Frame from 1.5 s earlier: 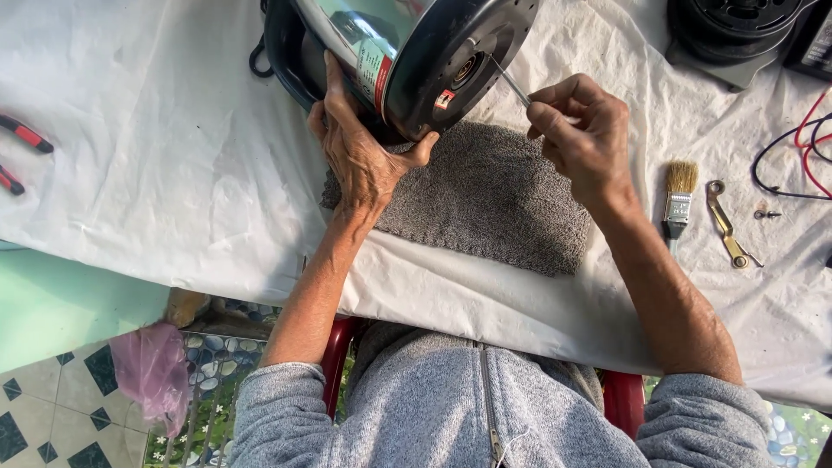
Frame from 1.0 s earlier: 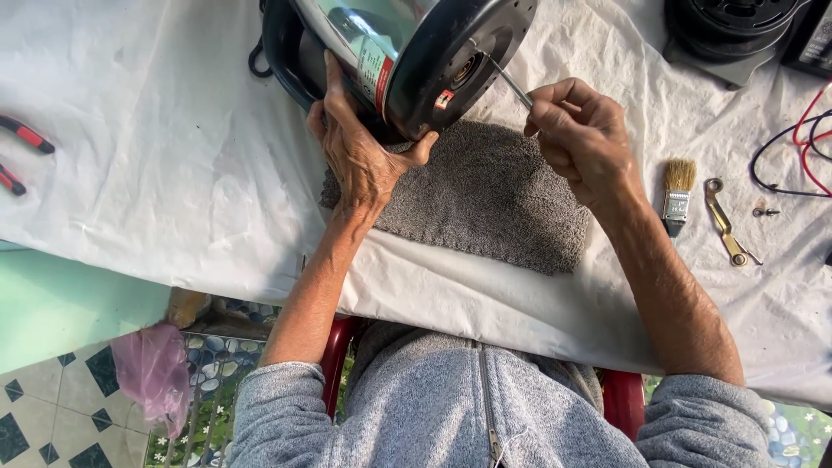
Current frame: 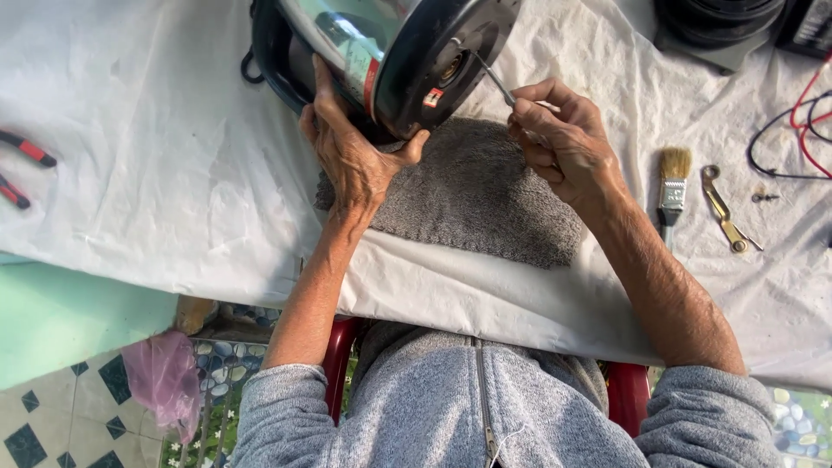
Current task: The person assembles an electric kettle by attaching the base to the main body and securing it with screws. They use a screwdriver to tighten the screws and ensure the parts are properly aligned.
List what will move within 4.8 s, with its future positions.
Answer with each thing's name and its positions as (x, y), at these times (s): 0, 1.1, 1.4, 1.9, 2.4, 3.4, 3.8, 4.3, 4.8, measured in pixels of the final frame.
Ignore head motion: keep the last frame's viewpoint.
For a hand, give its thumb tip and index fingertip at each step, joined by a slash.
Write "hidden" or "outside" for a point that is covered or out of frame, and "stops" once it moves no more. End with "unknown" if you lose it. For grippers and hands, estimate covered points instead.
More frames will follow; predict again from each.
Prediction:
steel electric kettle with black base: (383, 45) (402, 24) (385, 28) (382, 54) (379, 19) (372, 4) (377, 12) (382, 22) (387, 33)
clear-handled screwdriver: (511, 100) (691, 129) stops
small dark screw: (771, 198) (771, 198) (768, 192) (491, 146) (437, 98) (436, 105) (441, 102) (436, 96) (435, 96)
right hand: (518, 106)/(520, 109) (790, 198)/(804, 187) (782, 198)/(788, 186) (492, 135)/(505, 138) (437, 99)/(448, 95) (437, 108)/(441, 101) (445, 103)/(454, 96) (440, 98)/(450, 99) (437, 94)/(456, 105)

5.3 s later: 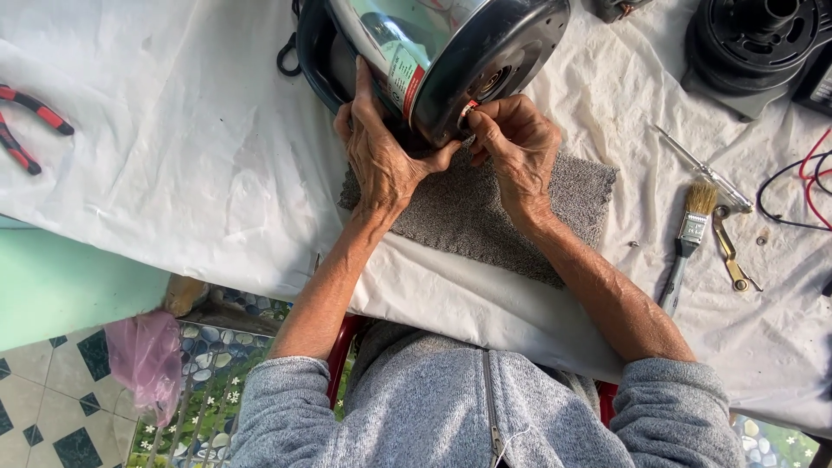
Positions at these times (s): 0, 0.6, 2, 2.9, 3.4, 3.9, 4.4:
steel electric kettle with black base: (429, 49) (424, 55) (423, 69) (422, 73) (423, 73) (422, 74) (419, 80)

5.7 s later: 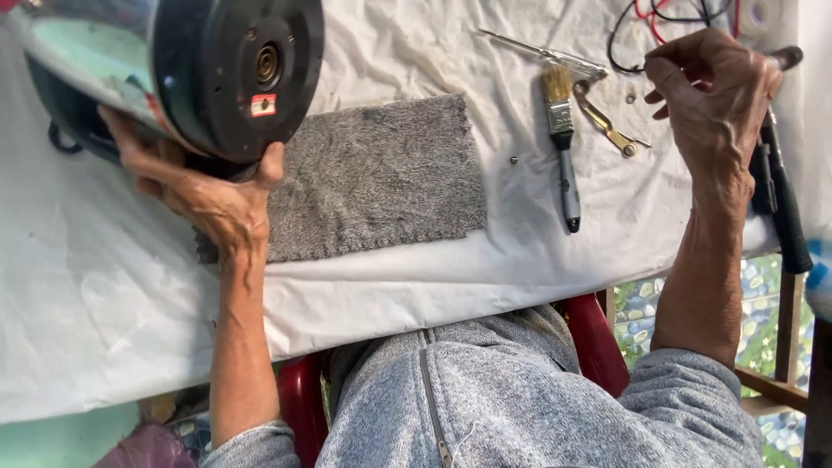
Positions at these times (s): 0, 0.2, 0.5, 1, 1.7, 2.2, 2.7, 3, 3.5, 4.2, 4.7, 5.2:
steel electric kettle with black base: (169, 68) (173, 77) (178, 58) (184, 86) (188, 107) (182, 114) (180, 84) (179, 92) (175, 93) (180, 101) stops
clear-handled screwdriver: (546, 53) (546, 53) (546, 53) (546, 53) (546, 53) (546, 53) (546, 53) (560, 20) (349, 130) (350, 129) (338, 144) (342, 134)
small dark screw: hidden hidden hidden (277, 109) (259, 106) hidden hidden hidden (262, 106) stops
left hand: (283, 151)/(113, 121) (280, 152)/(113, 124) (279, 148)/(120, 123) (284, 151)/(111, 122) (299, 140)/(115, 123) (292, 159)/(116, 122) (286, 152)/(112, 120) (288, 148)/(106, 124) (279, 149)/(97, 126) (284, 149)/(99, 127) stops
right hand: (650, 53)/(651, 60) (587, 57)/(590, 62) (404, 110)/(391, 112) (283, 108)/(286, 111) (267, 106)/(282, 112) (608, 92)/(615, 93) (591, 67)/(592, 57) (572, 43)/(560, 18) (365, 135)/(354, 117) (360, 135)/(346, 115) (348, 144)/(339, 147) (342, 135)/(348, 118)

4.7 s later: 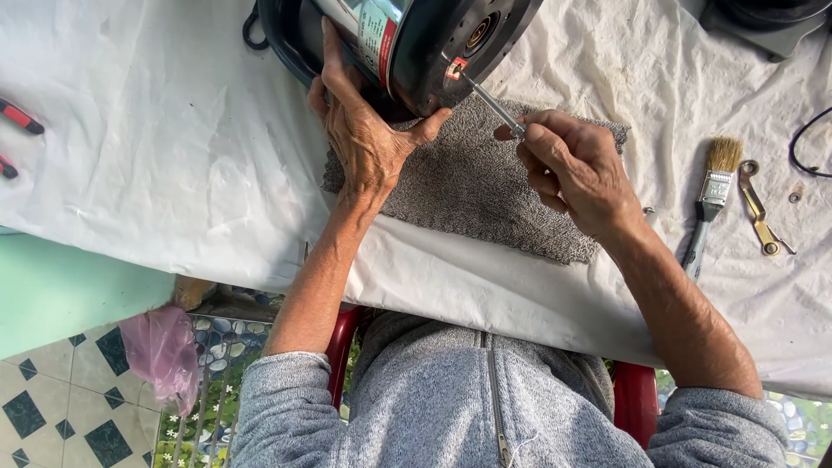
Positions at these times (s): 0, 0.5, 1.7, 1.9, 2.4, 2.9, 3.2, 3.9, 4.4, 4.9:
clear-handled screwdriver: (520, 130) (527, 122) (509, 61) (510, 66) (783, 129) (790, 166) stops
small silver screw: (649, 209) (649, 209) (649, 209) (649, 209) (649, 209) (649, 209) (635, 188) (454, 75) (454, 73) (455, 67)
right hand: (529, 133)/(507, 133) (526, 123)/(526, 110) (471, 74)/(472, 67) (464, 75)/(467, 78) (748, 143)/(769, 143) (669, 202)/(680, 193) (629, 191)/(645, 184) (451, 80)/(473, 73) (452, 79)/(464, 69) (457, 64)/(476, 68)

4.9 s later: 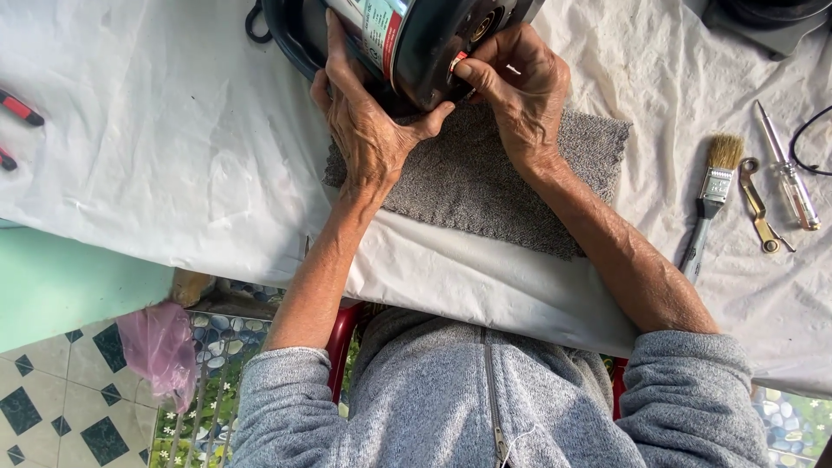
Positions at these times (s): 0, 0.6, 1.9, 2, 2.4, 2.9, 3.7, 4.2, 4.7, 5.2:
clear-handled screwdriver: (788, 166) (788, 166) (783, 148) (706, 152) (547, 126) (542, 117) (541, 113) (538, 110) (528, 119) (517, 122)
right hand: (461, 59)/(480, 64) (469, 63)/(480, 67) (781, 171)/(797, 154) (701, 166)/(699, 137) (549, 135)/(548, 113) (544, 127)/(543, 107) (544, 126)/(544, 105) (545, 124)/(542, 102) (539, 118)/(529, 123) (519, 123)/(525, 120)

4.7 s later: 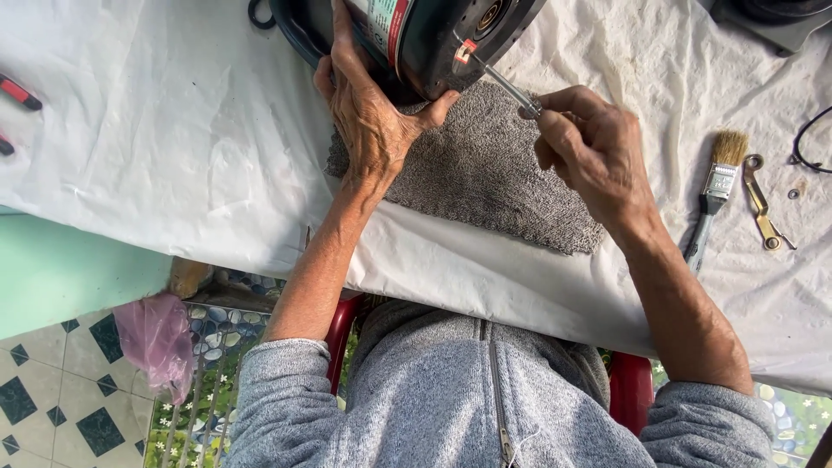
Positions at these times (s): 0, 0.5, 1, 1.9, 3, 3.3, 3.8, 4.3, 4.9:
steel electric kettle with black base: (406, 32) (411, 15) (411, 15) (413, 14) (413, 16) (414, 16) (416, 15) outside outside
clear-handled screwdriver: (534, 110) (524, 113) (522, 110) (516, 112) (514, 111) (519, 110) (515, 114) (608, 82) (597, 86)
small silver screw: (468, 52) (466, 57) (465, 57) (464, 57) (464, 59) (463, 56) (466, 60) (465, 57) (457, 65)
left hand: (464, 91)/(333, 14) (463, 95)/(337, 19) (462, 96)/(334, 18) (460, 95)/(333, 19) (457, 96)/(331, 19) (458, 94)/(333, 18) (460, 97)/(339, 18) (455, 111)/(332, 11) (327, 26)/outside
right hand: (546, 110)/(536, 115) (525, 114)/(532, 112) (526, 106)/(532, 111) (512, 121)/(527, 114) (517, 112)/(521, 108) (509, 112)/(518, 104) (517, 117)/(520, 112) (605, 91)/(612, 74) (595, 94)/(598, 75)

